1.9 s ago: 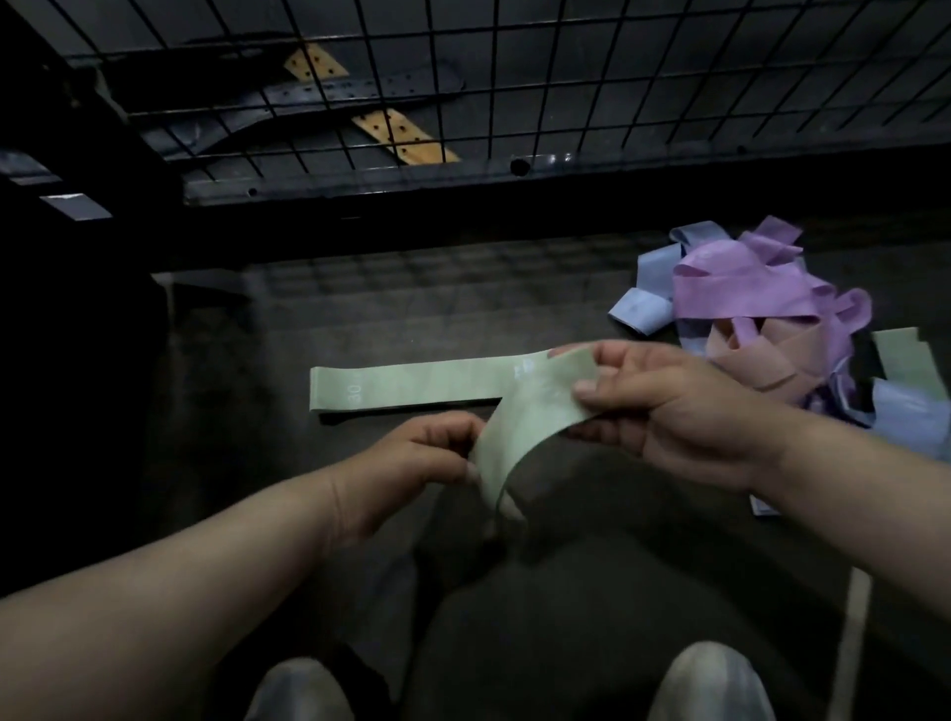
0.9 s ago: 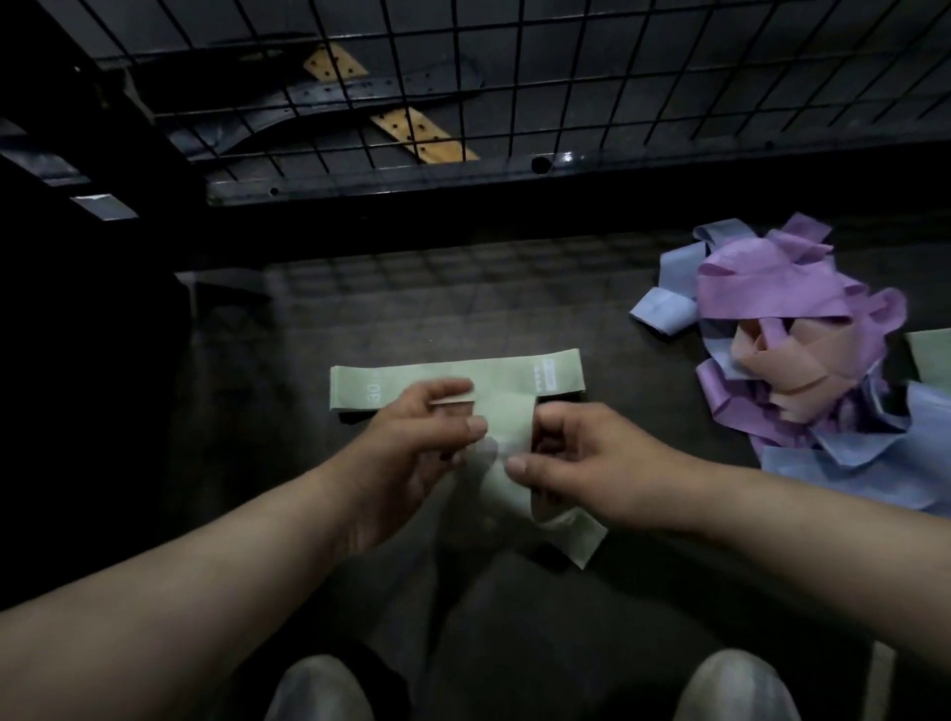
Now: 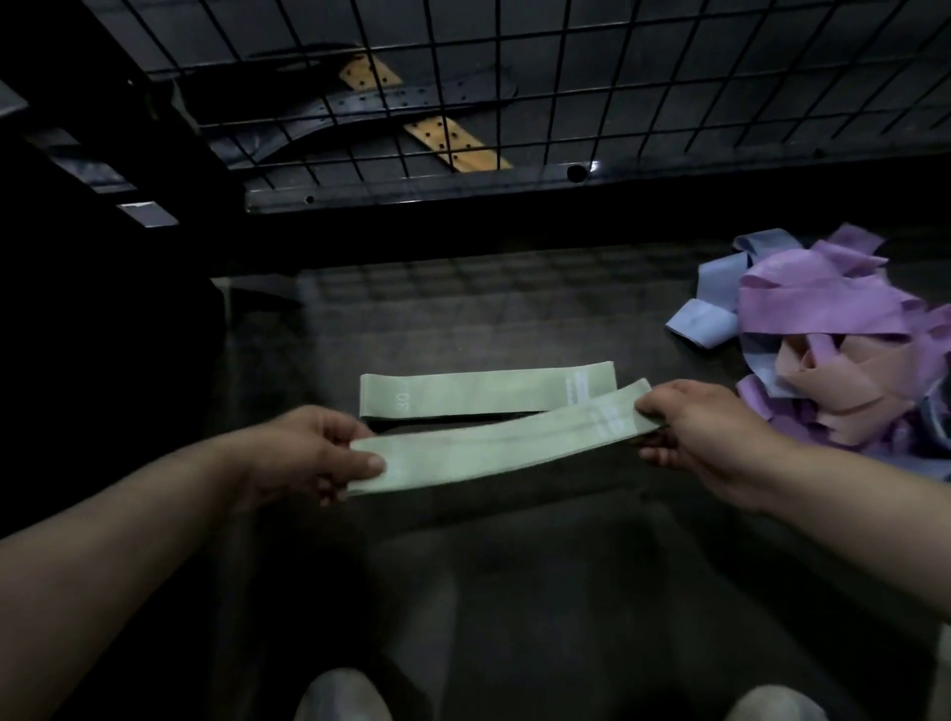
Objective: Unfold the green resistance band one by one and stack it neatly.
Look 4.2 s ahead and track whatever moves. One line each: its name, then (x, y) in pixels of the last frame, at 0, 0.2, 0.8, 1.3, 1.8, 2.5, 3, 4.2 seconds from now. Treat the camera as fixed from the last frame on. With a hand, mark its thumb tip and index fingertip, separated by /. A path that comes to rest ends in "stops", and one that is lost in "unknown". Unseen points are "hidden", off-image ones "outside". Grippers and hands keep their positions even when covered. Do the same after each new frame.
green resistance band: (505, 443) (484, 385) (485, 387) (492, 392) stops
left hand: (399, 470)/(381, 468) (358, 385)/(346, 379) (381, 383)/(363, 379) (394, 430)/(389, 353) (386, 377)/(350, 348) (376, 372)/(352, 361) (418, 415)/(419, 361) (425, 454)/(439, 413)
right hand: (635, 404)/(629, 408) (616, 383)/(617, 378) (602, 375)/(605, 355) (593, 414)/(589, 347) (598, 377)/(627, 366) (598, 382)/(631, 374) (571, 408)/(562, 356) (604, 411)/(599, 392)

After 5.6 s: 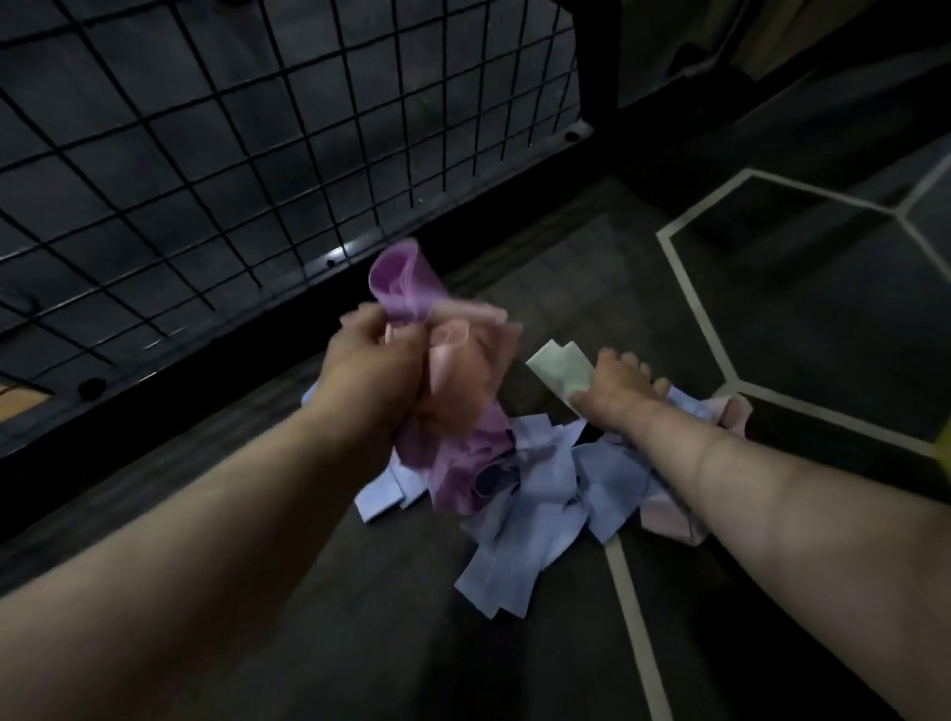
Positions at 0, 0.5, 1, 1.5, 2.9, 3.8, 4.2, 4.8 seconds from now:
green resistance band: (560, 372) (577, 299) (426, 411) (405, 481) (238, 512) outside (12, 720) (48, 717)
green resistance band: (576, 357) (612, 269) (480, 392) (476, 470) (571, 356) stops
left hand: (425, 329)/(434, 317) (459, 408)/(464, 378) (388, 437)/(415, 424) (373, 496)/(396, 490) (268, 598)/(291, 465) outside outside outside
right hand: (572, 390)/(599, 363) (580, 279)/(581, 286) (447, 469)/(405, 455) (448, 454)/(444, 445) (193, 442)/(208, 427) (208, 617)/(224, 614) (201, 567)/(215, 550) (212, 584)/(215, 557)

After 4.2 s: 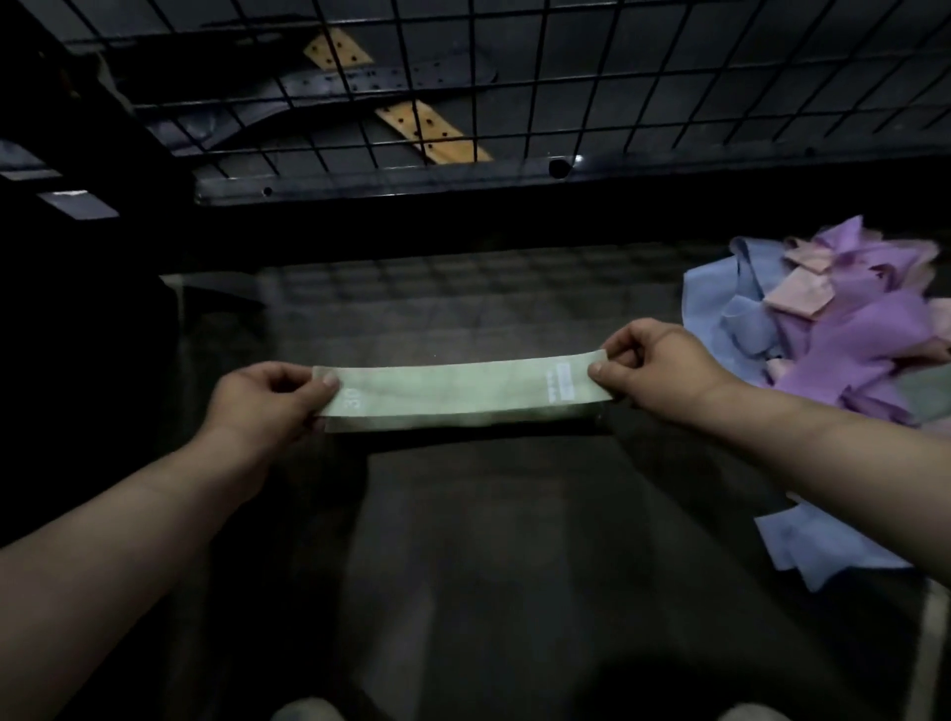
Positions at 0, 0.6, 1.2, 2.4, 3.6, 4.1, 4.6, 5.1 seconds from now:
green resistance band: (464, 387) (463, 399) (469, 402) (480, 401) stops
green resistance band: (926, 394) (926, 394) (926, 394) (926, 394) (926, 394) (915, 385) (899, 377) (818, 412)
left hand: (336, 376)/(329, 383) (347, 390)/(326, 376) (368, 445)/(368, 379) (369, 438)/(369, 379) (526, 429)/(515, 374) (858, 464)/(861, 394) (946, 440)/(930, 425) (890, 428)/(914, 400)
right hand: (590, 365)/(604, 359) (578, 383)/(588, 364) (572, 431)/(569, 356) (569, 422)/(554, 360) (805, 414)/(829, 370) (926, 410)/(940, 384) (938, 400)/(937, 398) (897, 438)/(898, 377)

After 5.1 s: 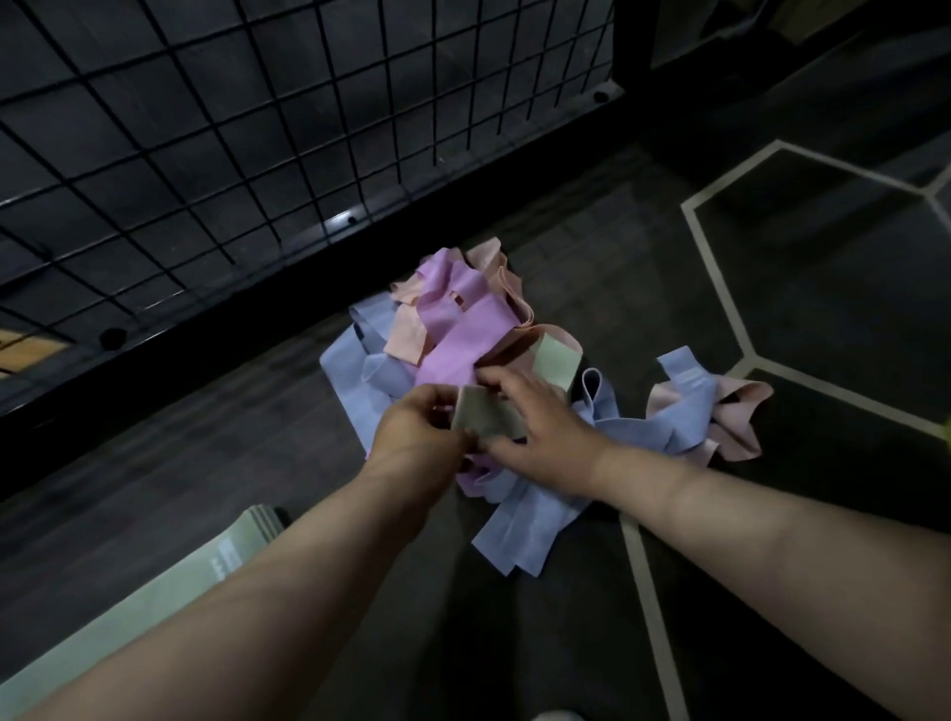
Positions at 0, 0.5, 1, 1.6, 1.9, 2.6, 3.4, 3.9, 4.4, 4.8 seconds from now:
green resistance band: (498, 404) (486, 373) (390, 353) (204, 457) (79, 622) (109, 635) (138, 616) (138, 616) (125, 626) (137, 618)
left hand: (472, 435)/(474, 403) (453, 373)/(449, 384) (216, 314)/(233, 314) outside outside outside (88, 687)/(77, 610) outside outside outside
right hand: (479, 441)/(471, 382) (473, 394)/(481, 374) (484, 390)/(494, 385) (336, 387)/(340, 380) (216, 500)/(214, 486) (228, 538)/(217, 516) (190, 610)/(159, 554) (245, 490)/(268, 483) (242, 532)/(269, 523) (247, 534)/(271, 523)

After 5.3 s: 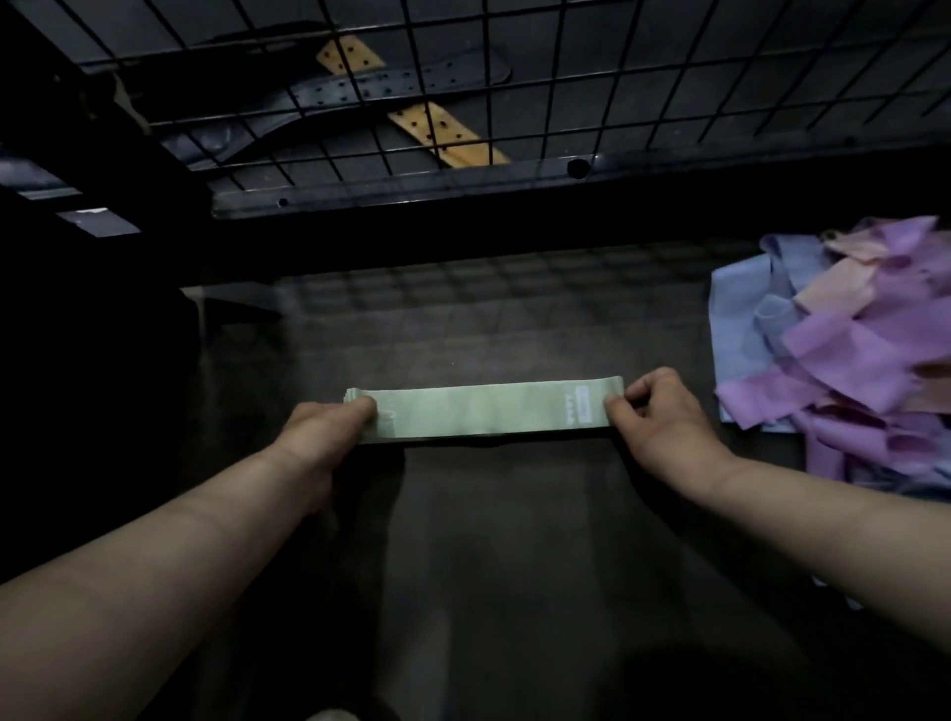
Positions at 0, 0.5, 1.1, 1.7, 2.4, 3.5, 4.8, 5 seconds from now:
stack of green resistance bands: (486, 410) (482, 411) (478, 409) (482, 409) (578, 401) (494, 408) (478, 410) (480, 409)
green resistance band: (486, 407) (482, 408) (478, 407) (482, 407) (576, 399) (492, 405) (477, 407) (480, 407)
left hand: (372, 411)/(376, 421) (370, 419)/(378, 414) (369, 416)/(374, 409) (404, 389)/(391, 378) (548, 373)/(511, 336) (425, 373)/(408, 342) (370, 408)/(367, 379) (370, 418)/(380, 401)
right hand: (608, 395)/(628, 397) (580, 405)/(588, 379) (491, 438)/(497, 361) (486, 453)/(501, 374) (490, 471)/(473, 400) (496, 428)/(494, 354) (519, 433)/(515, 383) (532, 449)/(517, 377)

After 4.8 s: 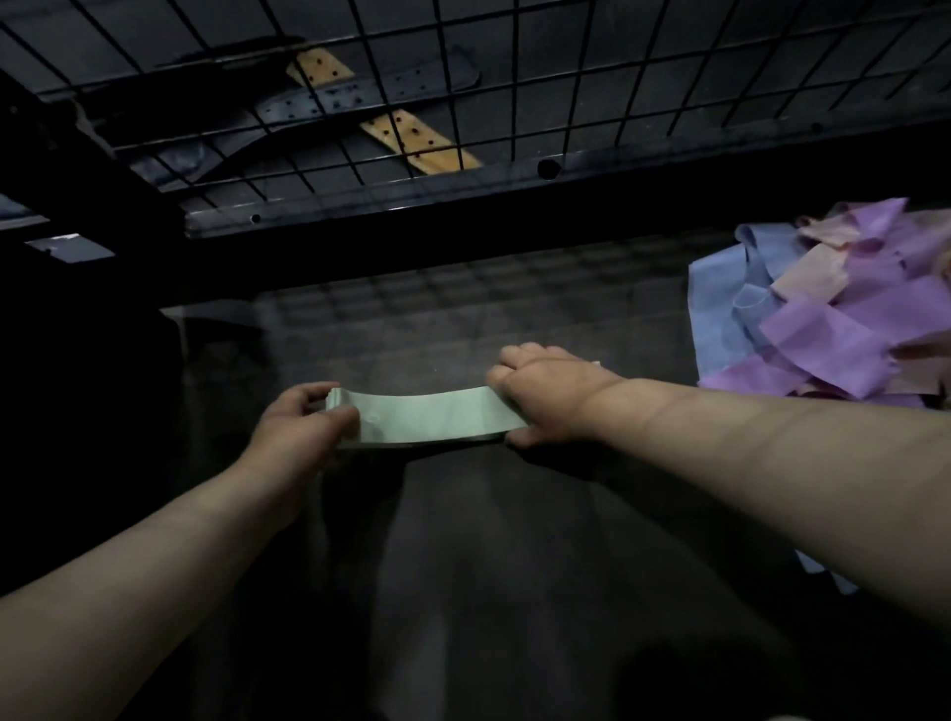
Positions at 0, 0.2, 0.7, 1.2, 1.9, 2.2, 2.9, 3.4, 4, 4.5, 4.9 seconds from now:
stack of green resistance bands: (461, 415) (464, 415) (467, 414) (469, 413) (468, 412) (470, 410) (505, 388) (511, 389) (534, 393) (547, 400) (546, 406)
left hand: (352, 419)/(349, 390) (353, 429)/(363, 412) (354, 429)/(356, 411) (354, 425)/(352, 407) (407, 394)/(402, 360) (475, 388)/(461, 364) (458, 398)/(454, 348) (500, 449)/(487, 342) (504, 432)/(491, 377) (513, 440)/(501, 384) (503, 418)/(503, 395)
right hand: (503, 436)/(497, 386) (518, 452)/(500, 380) (561, 434)/(535, 374) (587, 376)/(597, 358) (497, 412)/(486, 405) (484, 390)/(477, 386) (464, 389)/(494, 381) (509, 386)/(528, 376) (554, 390)/(578, 372) (572, 400)/(600, 370) (570, 405)/(599, 370)

